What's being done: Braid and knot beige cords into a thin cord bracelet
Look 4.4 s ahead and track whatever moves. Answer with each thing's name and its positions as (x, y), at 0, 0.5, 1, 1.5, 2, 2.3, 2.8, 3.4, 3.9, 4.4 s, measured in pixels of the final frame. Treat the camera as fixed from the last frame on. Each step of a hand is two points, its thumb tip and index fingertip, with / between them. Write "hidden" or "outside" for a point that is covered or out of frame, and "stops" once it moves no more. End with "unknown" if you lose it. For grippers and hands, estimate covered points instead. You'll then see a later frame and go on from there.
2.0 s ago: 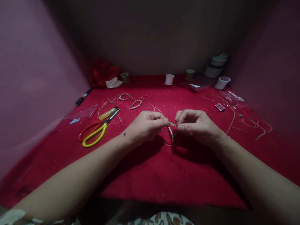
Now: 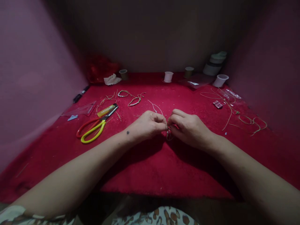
beige cord bracelet with loose ends: (168, 131) (168, 131) (165, 130) (156, 126) (158, 125) (160, 124) (160, 124) (157, 122) stops
left hand: (167, 128)/(165, 132) (168, 127)/(167, 131) (165, 127)/(160, 134) (153, 129)/(153, 135) (140, 115)/(141, 117) (131, 107)/(132, 109) (144, 115)/(144, 122) (156, 121)/(156, 121) (150, 118)/(148, 118) (151, 118)/(147, 118)
right hand: (170, 125)/(170, 127) (172, 124)/(171, 126) (199, 102)/(196, 102) (156, 131)/(156, 133) (159, 125)/(159, 129) (158, 124)/(159, 127) (159, 120)/(161, 124) (156, 123)/(160, 128) (159, 120)/(159, 124) (158, 121)/(156, 126)

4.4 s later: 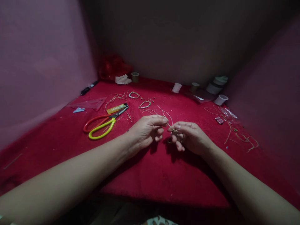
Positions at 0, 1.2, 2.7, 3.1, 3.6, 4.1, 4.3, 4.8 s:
beaded bracelet with green braid: (145, 104) (145, 104) (147, 103) (151, 102) (168, 109) (169, 112) (169, 112) (175, 120)
left hand: (169, 123)/(166, 123) (157, 110)/(156, 110) (145, 107)/(147, 107) (150, 103)/(148, 107) (161, 108)/(159, 110) (162, 110)/(161, 113) (162, 110)/(161, 113) (168, 122)/(166, 124)
right hand: (175, 127)/(171, 131) (173, 134)/(175, 138) (168, 140)/(172, 145) stops

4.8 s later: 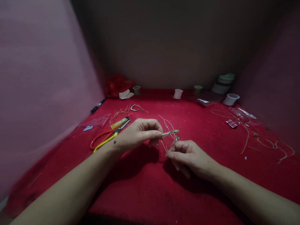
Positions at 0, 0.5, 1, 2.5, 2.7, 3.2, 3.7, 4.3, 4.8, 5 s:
beige cord bracelet with loose ends: (171, 144) (172, 144) (171, 144) (172, 143) (172, 142) (172, 141) (172, 139) (172, 139) (163, 149) (161, 150)
beaded bracelet with green braid: (170, 133) (171, 135) (171, 137) (139, 113) (139, 113) (139, 113) (139, 113) (139, 113) hidden hidden
left hand: (164, 134)/(163, 137) (164, 138)/(162, 138) (164, 139)/(163, 138) (162, 146)/(162, 147) (161, 144)/(161, 146) (157, 132)/(158, 134) (170, 132)/(170, 134) (159, 121)/(159, 125) (155, 120)/(156, 124) (152, 120)/(155, 122)
right hand: (167, 154)/(173, 162) (168, 155)/(171, 159) (167, 155)/(171, 159) (171, 147)/(175, 153) (171, 147)/(177, 153) (170, 145)/(174, 149) (170, 145)/(170, 151) (174, 137)/(166, 146) (171, 128)/(167, 124) (149, 134)/(142, 125)

